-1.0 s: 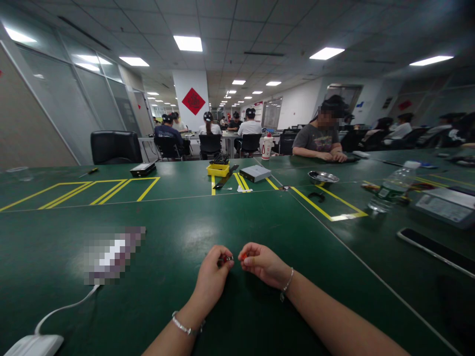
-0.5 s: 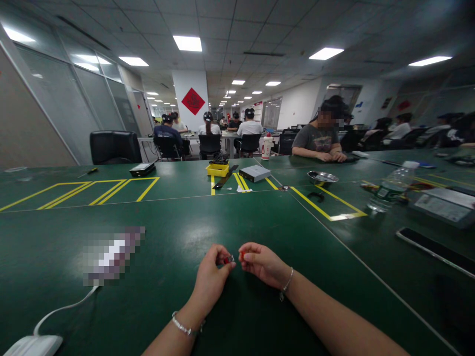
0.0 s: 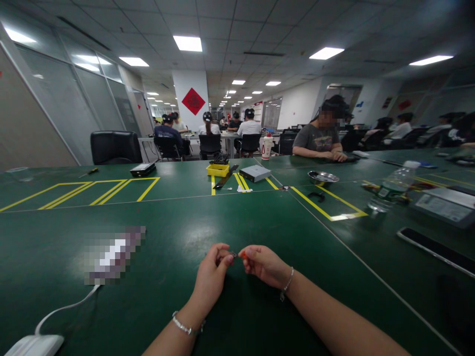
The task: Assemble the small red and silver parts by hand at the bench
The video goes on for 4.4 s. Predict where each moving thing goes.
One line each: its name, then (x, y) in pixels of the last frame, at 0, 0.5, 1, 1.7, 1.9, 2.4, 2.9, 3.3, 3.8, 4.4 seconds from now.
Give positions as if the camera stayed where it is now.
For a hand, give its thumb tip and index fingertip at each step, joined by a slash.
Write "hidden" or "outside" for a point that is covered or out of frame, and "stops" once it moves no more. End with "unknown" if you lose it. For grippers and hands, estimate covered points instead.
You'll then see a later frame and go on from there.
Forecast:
left hand: (230, 256)/(228, 249) (232, 259)/(228, 247) (232, 267)/(232, 251) (231, 262)/(230, 253) (229, 257)/(227, 248) (232, 264)/(230, 247) (235, 268)/(230, 253) (233, 262)/(228, 248) (234, 263)/(228, 250) (234, 266)/(229, 252)
right hand: (245, 253)/(241, 256) (246, 265)/(243, 257) (246, 270)/(245, 258) (245, 258)/(241, 257) (245, 267)/(242, 259) (244, 259)/(242, 256) (245, 251)/(243, 255) (245, 263)/(244, 257) stops

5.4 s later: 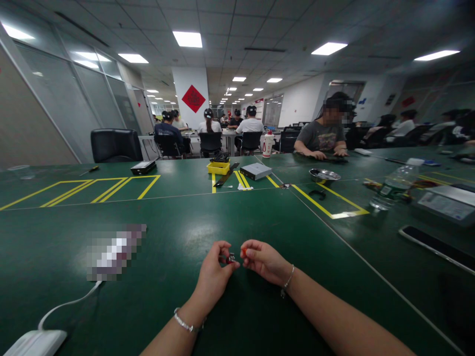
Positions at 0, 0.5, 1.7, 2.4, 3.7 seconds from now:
left hand: (235, 264)/(230, 248) (234, 258)/(230, 250) (232, 254)/(233, 264) (234, 261)/(233, 257) (234, 258)/(233, 252)

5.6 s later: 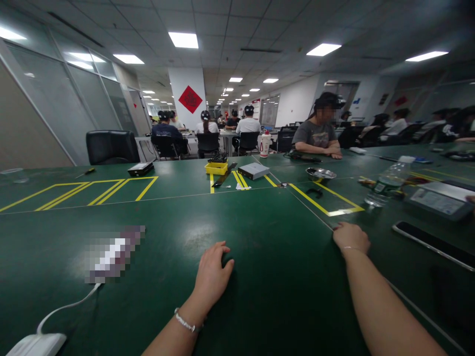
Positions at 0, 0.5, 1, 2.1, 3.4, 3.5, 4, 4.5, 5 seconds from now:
small red plastic part: hidden (336, 232) (336, 232) (336, 232) hidden hidden (242, 251) stops
small silver metal part: hidden hidden hidden hidden (219, 250) (222, 250) (233, 252) stops
left hand: (229, 261)/(230, 252) (229, 259)/(226, 243) (232, 264)/(229, 248) (228, 257)/(232, 251) (228, 251)/(219, 248) (229, 252)/(223, 245) (235, 257)/(234, 249) (237, 262)/(235, 254) (234, 255)/(239, 251)
right hand: (338, 228)/(337, 225) (240, 264)/(231, 247) (322, 223)/(335, 220) (286, 224)/(282, 222) (329, 229)/(327, 231) (330, 229)/(329, 231) (247, 249)/(244, 243) (245, 245)/(244, 251) (246, 245)/(246, 248)

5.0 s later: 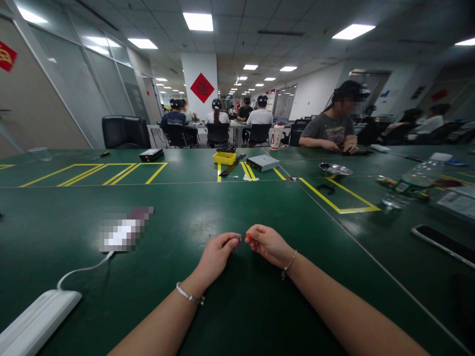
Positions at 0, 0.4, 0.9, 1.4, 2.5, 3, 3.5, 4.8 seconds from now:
left hand: (237, 241)/(242, 238) (238, 248)/(234, 241) (234, 236)/(239, 238) (238, 244)/(237, 238) (237, 243)/(236, 240) (235, 238)/(236, 242) (235, 237)/(237, 243) (230, 235)/(232, 245)

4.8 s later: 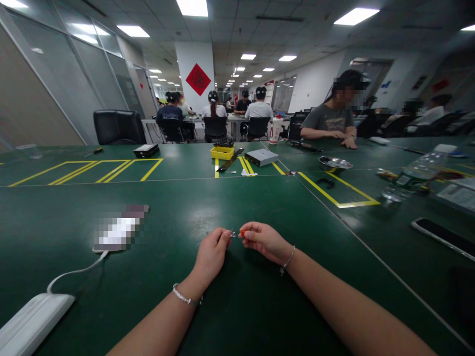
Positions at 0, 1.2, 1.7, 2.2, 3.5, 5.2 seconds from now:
small red plastic part: (242, 234) (241, 227) (237, 223) (233, 228) hidden hidden
small silver metal part: (233, 234) (234, 238) (233, 240) (232, 247) hidden hidden
left hand: (228, 232)/(230, 243) (235, 241)/(233, 242) (233, 244)/(229, 239) (235, 254)/(237, 241) (226, 242)/(224, 230) (234, 253)/(237, 235)
right hand: (245, 235)/(243, 231) (239, 234)/(236, 235) (237, 239)/(234, 233) (237, 245)/(238, 240) (360, 215)/(359, 211) (358, 225)/(356, 223)

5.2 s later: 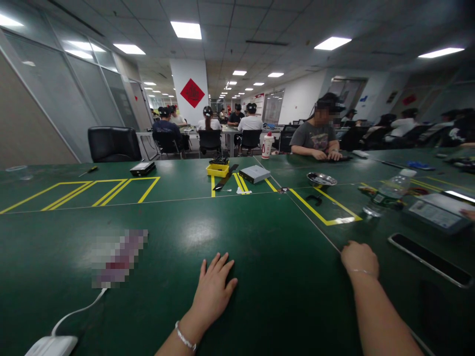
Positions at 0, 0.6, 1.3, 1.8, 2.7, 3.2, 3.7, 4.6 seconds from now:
small red plastic part: hidden (345, 248) hidden hidden (239, 261) (243, 258) (241, 259) (238, 263)
left hand: (232, 279)/(234, 261) (235, 276)/(238, 269) (226, 264)/(229, 255) (228, 262)/(231, 260) (225, 262)/(230, 266) (231, 271)/(229, 264) (227, 263)/(230, 264) (229, 272)/(228, 267)
right hand: (342, 244)/(341, 242) (235, 272)/(231, 264) (337, 245)/(336, 241) (313, 239)/(308, 237) (243, 262)/(241, 263) (247, 255)/(244, 258) (245, 258)/(242, 257) (242, 263)/(241, 261)

